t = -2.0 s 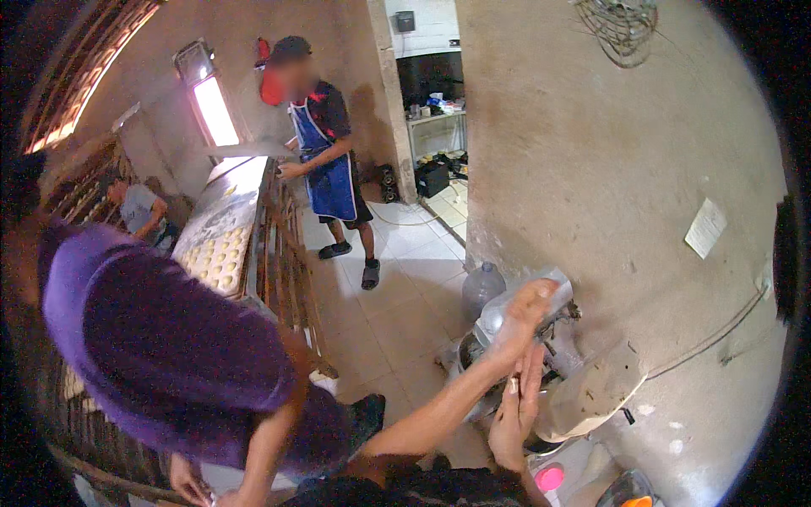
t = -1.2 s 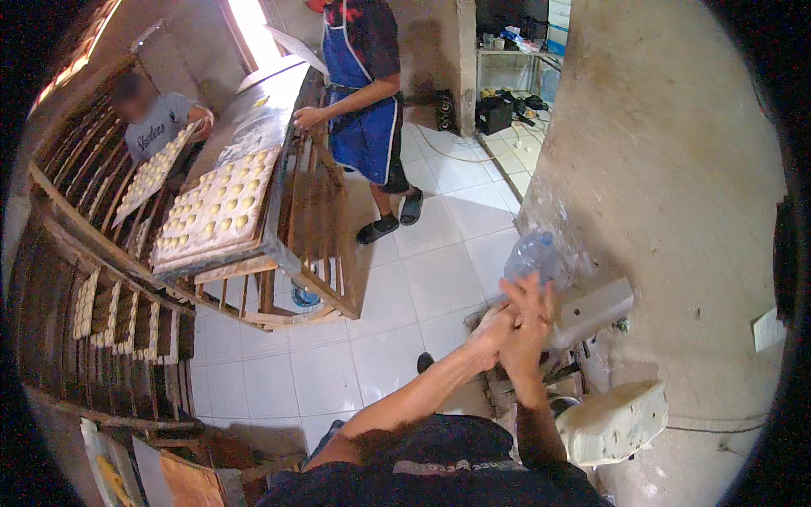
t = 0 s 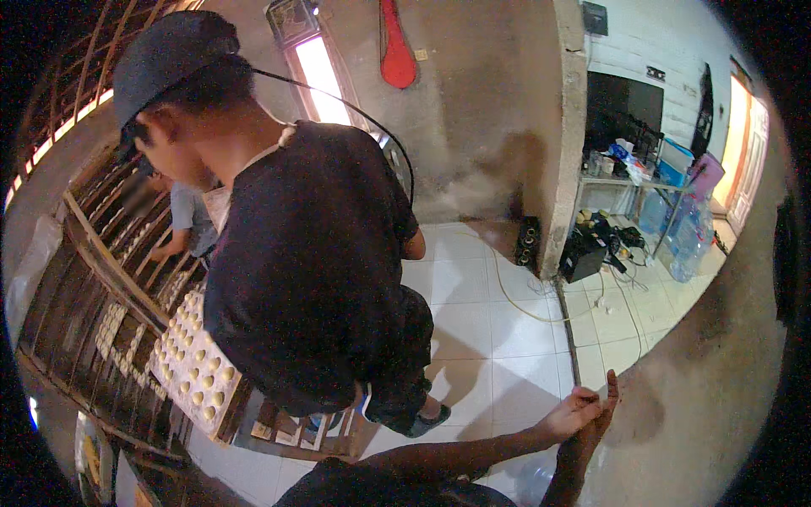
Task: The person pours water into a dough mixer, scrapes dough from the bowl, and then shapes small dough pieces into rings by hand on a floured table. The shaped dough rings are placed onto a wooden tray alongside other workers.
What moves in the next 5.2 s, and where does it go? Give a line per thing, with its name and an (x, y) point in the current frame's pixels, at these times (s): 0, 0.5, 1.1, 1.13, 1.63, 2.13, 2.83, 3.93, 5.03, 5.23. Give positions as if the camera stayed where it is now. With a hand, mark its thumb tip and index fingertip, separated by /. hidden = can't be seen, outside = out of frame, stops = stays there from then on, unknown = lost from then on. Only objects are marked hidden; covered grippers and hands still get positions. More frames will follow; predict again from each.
left hand: (606, 418)/(605, 393) (661, 294)/(650, 268) (573, 251)/(572, 255) (567, 251)/(568, 254) (476, 259)/(475, 265) (454, 310)/(455, 314) (446, 289)/(448, 293) (421, 302)/(424, 305) (432, 296)/(432, 302) (434, 295)/(434, 300)
right hand: (599, 385)/(601, 363) (655, 281)/(650, 263) (610, 266)/(610, 265) (595, 273)/(592, 274) (583, 350)/(584, 353) (531, 240)/(533, 242) (436, 215)/(439, 216) (351, 176)/(349, 177) (352, 182)/(350, 182) (353, 186)/(352, 186)

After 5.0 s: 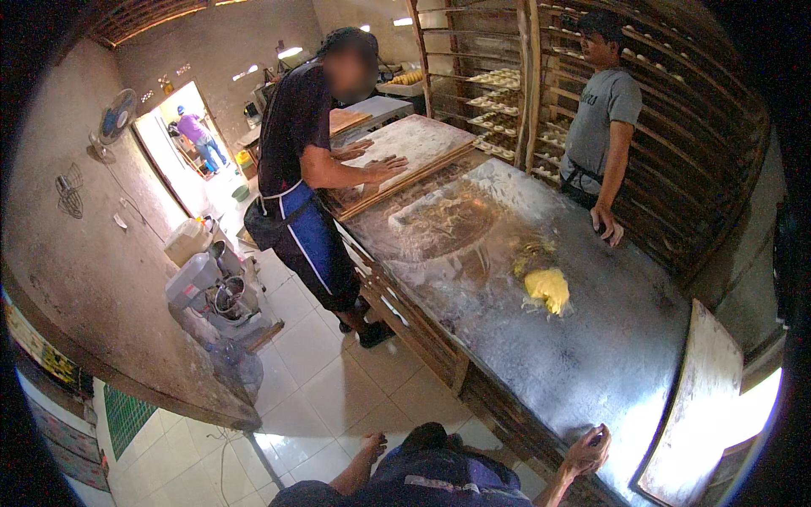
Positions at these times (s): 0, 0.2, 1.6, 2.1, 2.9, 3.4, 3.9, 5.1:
small pale dough piece: hidden hidden (368, 188) (368, 188) (368, 188) (368, 188) (379, 196) (459, 266)
left hand: (384, 434)/(386, 432) (382, 436)/(385, 434) (391, 423)/(390, 421) (378, 455)/(371, 453) (369, 440)/(365, 439) (342, 413)/(346, 415) (347, 385)/(349, 383) (461, 273)/(453, 267)
right hand: (602, 428)/(608, 426) (599, 428)/(604, 427) (603, 423)/(605, 426) (603, 425)/(605, 427) (469, 321)/(478, 298) (414, 200)/(422, 192) (382, 201)/(391, 197) (479, 292)/(484, 291)

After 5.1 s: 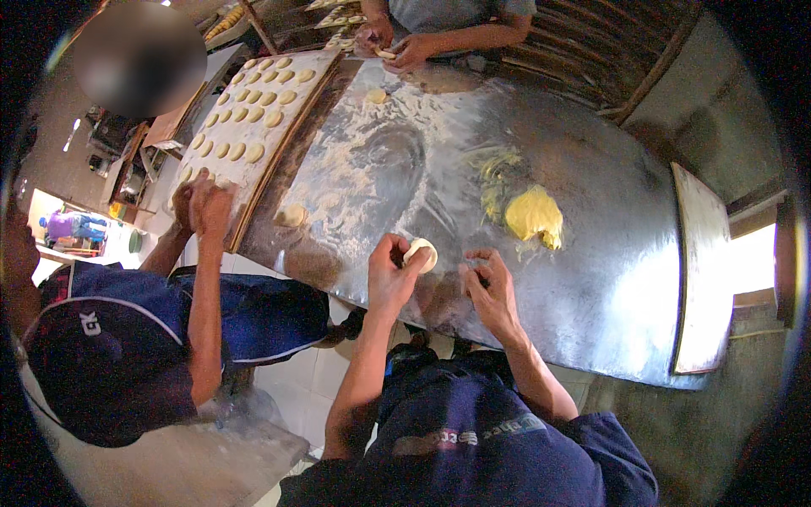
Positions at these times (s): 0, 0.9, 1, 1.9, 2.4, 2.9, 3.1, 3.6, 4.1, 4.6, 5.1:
small pale dough piece: (422, 255) (440, 289) (454, 283) (473, 304) (481, 294) (483, 290) (479, 298) (457, 304) (383, 252) (267, 198) (237, 189)
left hand: (424, 253)/(408, 248) (440, 286)/(421, 238) (444, 276)/(425, 229) (442, 276)/(401, 259) (433, 264)/(399, 243) (437, 265)/(411, 239) (452, 278)/(425, 247) (410, 267)/(389, 236) (330, 234)/(310, 213) (258, 204)/(249, 193) (282, 286)/(267, 275)
right hand: (461, 271)/(464, 262) (437, 293)/(443, 272) (453, 285)/(459, 264) (488, 281)/(475, 265) (524, 248)/(481, 248) (517, 251)/(475, 249) (515, 248)/(473, 250) (469, 253)/(437, 257) (394, 220)/(379, 217) (265, 195)/(262, 170) (351, 186)/(356, 170)

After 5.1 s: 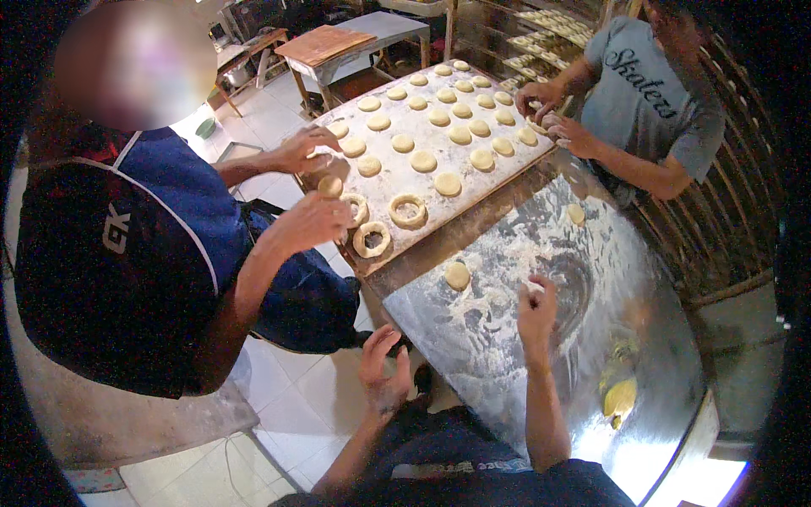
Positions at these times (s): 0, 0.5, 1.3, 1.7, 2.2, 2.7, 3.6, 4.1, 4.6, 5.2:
small pale dough piece: (457, 275) (506, 341) (549, 400) (548, 407) (565, 374) (548, 407) (543, 412) (540, 415) (491, 339) (420, 238)
left hand: (404, 350)/(398, 333) (464, 361)/(465, 346) (546, 397)/(540, 382) (549, 404)/(551, 375) (547, 378)/(575, 334) (540, 370)/(529, 340) (556, 436)/(558, 421) (527, 380)/(525, 347) (505, 357)/(506, 327) (421, 250)/(398, 200)
right hand: (515, 287)/(526, 274) (491, 337)/(510, 311) (555, 401)/(559, 384) (554, 405)/(552, 393) (555, 373)/(575, 367) (578, 409)/(572, 381) (598, 427)/(553, 409) (579, 396)/(543, 384) (528, 345)/(506, 341) (438, 239)/(436, 197)

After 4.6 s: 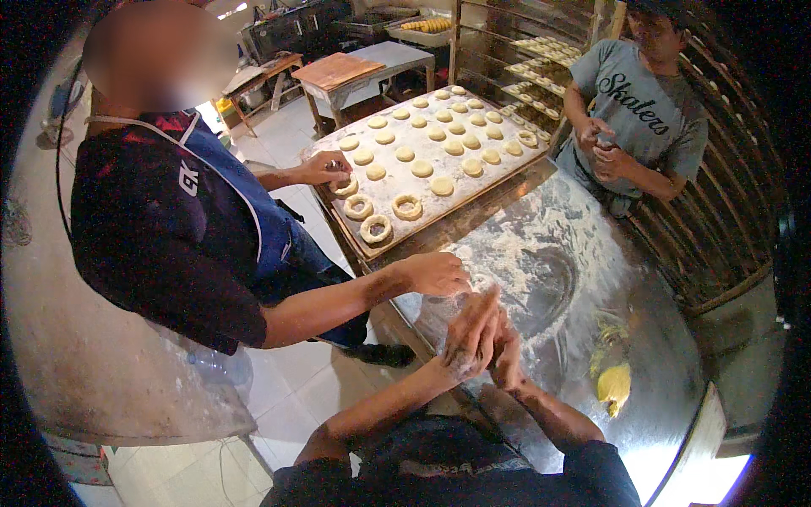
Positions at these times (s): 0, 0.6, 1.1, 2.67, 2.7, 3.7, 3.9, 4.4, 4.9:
small pale dough piece: (478, 308) (417, 225) (385, 188) stops
small pale dough piece: (375, 172) (375, 172) (375, 172) (491, 309) (494, 313) (558, 400) (557, 398) (559, 408) (538, 394)
left hand: (490, 318)/(487, 286) (416, 229)/(399, 193) (358, 222)/(346, 204) (481, 312)/(495, 293) (482, 319)/(496, 300) (550, 388)/(575, 349) (557, 409)/(581, 368) (549, 380)/(542, 352) (548, 402)/(539, 373)
right hand: (510, 309)/(492, 312) (431, 222)/(429, 188) (422, 196)/(428, 173) (523, 318)/(550, 294) (528, 325)/(554, 302) (551, 397)/(569, 386) (552, 397)/(580, 373) (572, 411)/(576, 392) (596, 404)/(551, 392)

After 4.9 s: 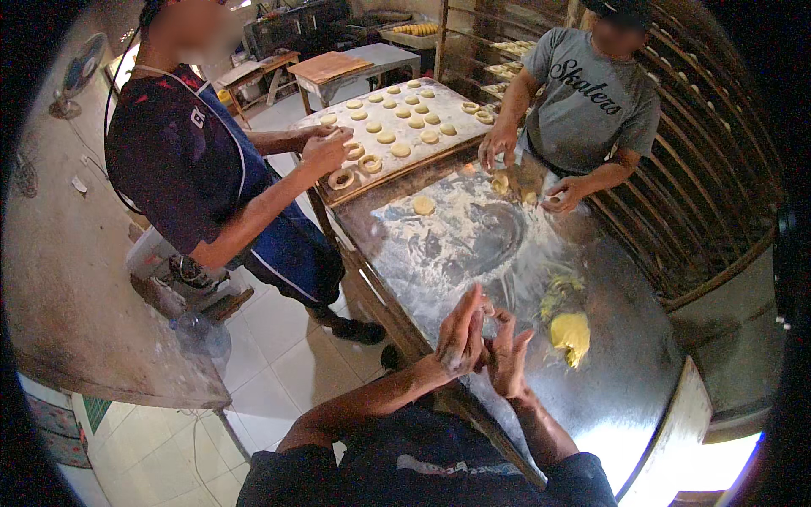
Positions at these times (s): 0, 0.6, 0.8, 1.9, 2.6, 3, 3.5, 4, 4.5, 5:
small pale dough piece: (479, 318) (450, 296) (440, 289) (345, 137) stops
small pale dough piece: (423, 204) (423, 204) (423, 204) (423, 204) (429, 233) (452, 258) (486, 296) (492, 281) (482, 290) (490, 314)
left hand: (481, 309)/(464, 272) (441, 274)/(421, 239) (421, 245)/(406, 216) (341, 187)/(331, 165) (381, 253)/(380, 239) (465, 296)/(475, 273) (479, 301)/(473, 287) (483, 281)/(502, 237) (469, 255)/(453, 228) (469, 276)/(453, 248)
right hand: (536, 322)/(492, 316) (501, 284)/(454, 280) (473, 254)/(441, 258) (426, 175)/(434, 175) (424, 240)/(437, 234) (507, 304)/(531, 290) (488, 306)/(495, 298) (488, 288)/(507, 279) (478, 314)/(501, 289) (541, 300)/(502, 287)

